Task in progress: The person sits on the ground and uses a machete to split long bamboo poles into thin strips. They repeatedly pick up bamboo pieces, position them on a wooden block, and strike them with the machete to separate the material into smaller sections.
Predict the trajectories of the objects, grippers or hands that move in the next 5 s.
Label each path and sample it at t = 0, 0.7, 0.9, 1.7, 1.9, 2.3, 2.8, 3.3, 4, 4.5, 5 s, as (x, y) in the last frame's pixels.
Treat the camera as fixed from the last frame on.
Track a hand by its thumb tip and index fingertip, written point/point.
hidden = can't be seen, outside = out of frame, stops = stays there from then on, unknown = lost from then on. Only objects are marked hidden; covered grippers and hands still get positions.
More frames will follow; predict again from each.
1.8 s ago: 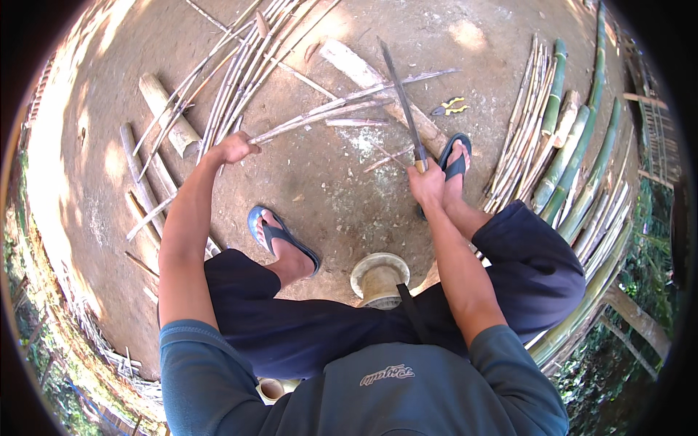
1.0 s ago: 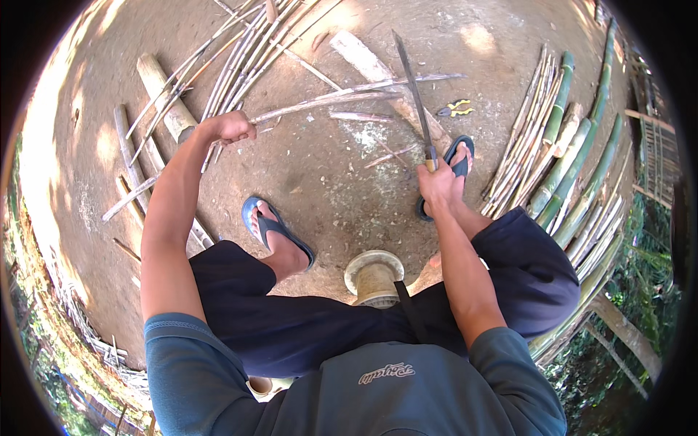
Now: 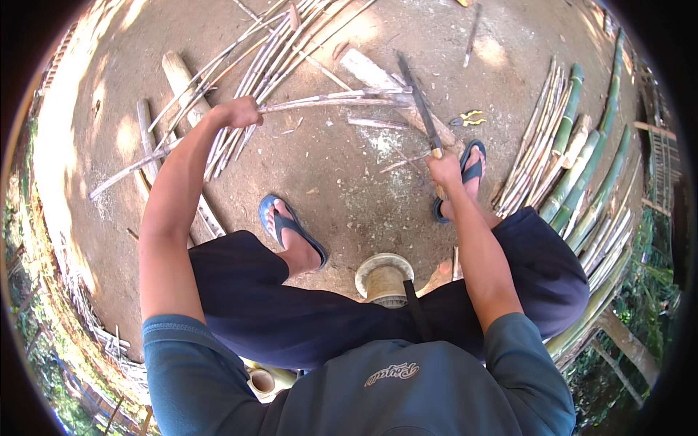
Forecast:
machete with wooden handle: (422, 111) (366, 177) (369, 190) (369, 190) (369, 190) (361, 184) (416, 172) (437, 137) (423, 144) (458, 127) (426, 134)
thin brown bamboo stick: (256, 111) (261, 134) (278, 144) (339, 159) (334, 154) (286, 140) (270, 104) (271, 108) (277, 100) (282, 96) (271, 94)
thin pale bamboo stick: (267, 107) (267, 128) (280, 139) (342, 163) (336, 156) (301, 146) (287, 119) (279, 124) (282, 115) (287, 110) (274, 111)
left hand: (262, 123)/(247, 123) (246, 162)/(229, 162) (252, 179)/(235, 178) (302, 178)/(283, 171) (300, 171)/(281, 168) (292, 151)/(275, 167) (278, 127)/(265, 138) (284, 126)/(266, 133) (290, 116)/(268, 125) (296, 113)/(272, 120) (287, 115)/(263, 121)
right hand: (430, 160)/(434, 165) (383, 204)/(401, 194) (473, 147)/(430, 117) (509, 148)/(471, 129) (459, 126)/(431, 129) (374, 231)/(382, 217) (388, 215)/(387, 222) (421, 169)/(427, 169) (411, 178)/(418, 180) (433, 164)/(434, 167) (418, 166)/(419, 173)

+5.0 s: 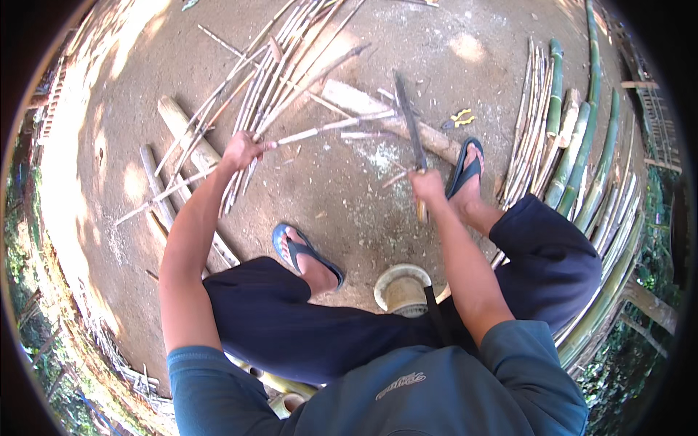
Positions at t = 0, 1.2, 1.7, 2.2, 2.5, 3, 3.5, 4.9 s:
machete with wooden handle: (414, 140) (348, 201) stops
thin brown bamboo stick: (260, 131) (381, 142) (367, 98) (505, 90) (436, 13) hidden (451, 23) hidden
thin pale bamboo stick: (265, 146) (386, 153) (376, 111) (512, 106) (453, 40) hidden (586, 151) hidden
left hand: (278, 147)/(257, 157) (349, 186)/(330, 179) (324, 141)/(320, 119) (321, 150)/(302, 150) (338, 130)/(321, 140) outside (459, 21)/(460, 35) (275, 113)/(272, 116)
right hand: (413, 172)/(415, 180) (552, 100)/(513, 88) (632, 110)/(613, 99) (646, 111)/(622, 86) unknown

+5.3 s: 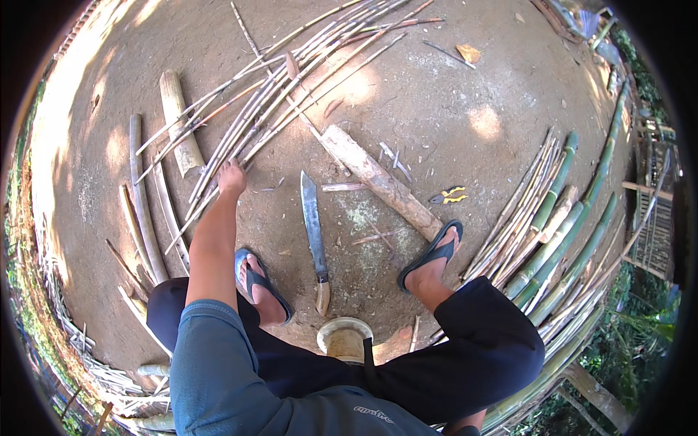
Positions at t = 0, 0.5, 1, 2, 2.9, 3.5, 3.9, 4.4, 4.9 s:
thin brown bamboo stick: (643, 223) hidden outside (120, 86) (141, 157) (175, 188) (174, 184) (171, 186) (147, 167)
long thin tan bamboo stick: (289, 114) (279, 70) (266, 184) (164, 142) (151, 182) (194, 206) (189, 201) (185, 201) (154, 178)
left hand: (246, 168)/(238, 160) (192, 140)/(181, 142) (218, 183)/(196, 176) (165, 131)/(182, 147) (125, 126)/(151, 105) (101, 130)/(125, 108) (100, 127)/(119, 104) (102, 128)/(120, 113) (112, 132)/(132, 110)
right hand: (529, 342)/(528, 340) (645, 263)/(649, 246) (564, 223)/(556, 210) (334, 302)/(339, 253) (332, 303)/(324, 264) (344, 301)/(329, 289) (348, 304)/(330, 287) (360, 297)/(344, 283) (375, 285)/(363, 282)

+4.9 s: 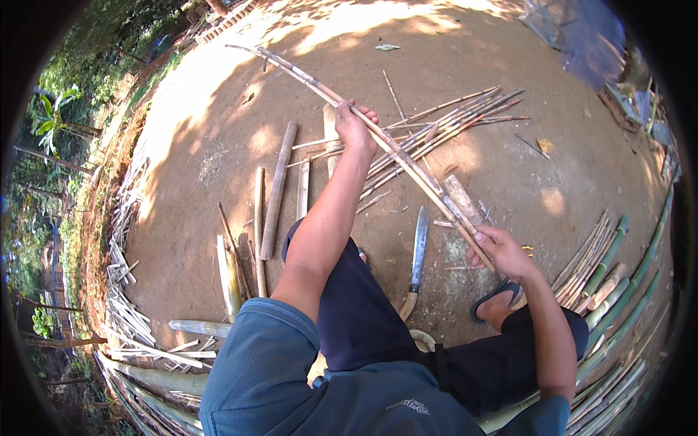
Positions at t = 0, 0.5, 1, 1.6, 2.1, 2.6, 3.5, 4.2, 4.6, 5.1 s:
machete with wooden handle: (418, 262) (418, 262) (418, 262) (418, 262) (418, 262) (418, 262) (411, 259) (429, 264) (502, 283) (481, 226)
thin brown bamboo stick: (373, 129) (372, 112) (376, 123) (395, 154) (387, 143) (310, 114) (259, 47) (344, 197) (370, 192) (378, 175)
long thin tan bamboo stick: (373, 136) (369, 119) (370, 127) (390, 159) (381, 148) (306, 117) (248, 47) (374, 199) (405, 199) (396, 186)
left hand: (339, 104)/(354, 102) (347, 97)/(361, 95) (339, 99)/(351, 95) (326, 99)/(336, 98) (333, 96)/(344, 95) (239, 33)/(257, 32) outside (422, 203)/(407, 203) (459, 206)/(442, 206) (461, 209)/(444, 209)
right hand: (477, 235)/(468, 240) (486, 230)/(487, 239) (480, 227)/(485, 239) (480, 227)/(466, 242) (452, 252)/(452, 259) (418, 289)/(425, 295) (414, 286)/(431, 281) (423, 304)/(427, 300) (466, 324)/(472, 323) (473, 256)/(478, 260)

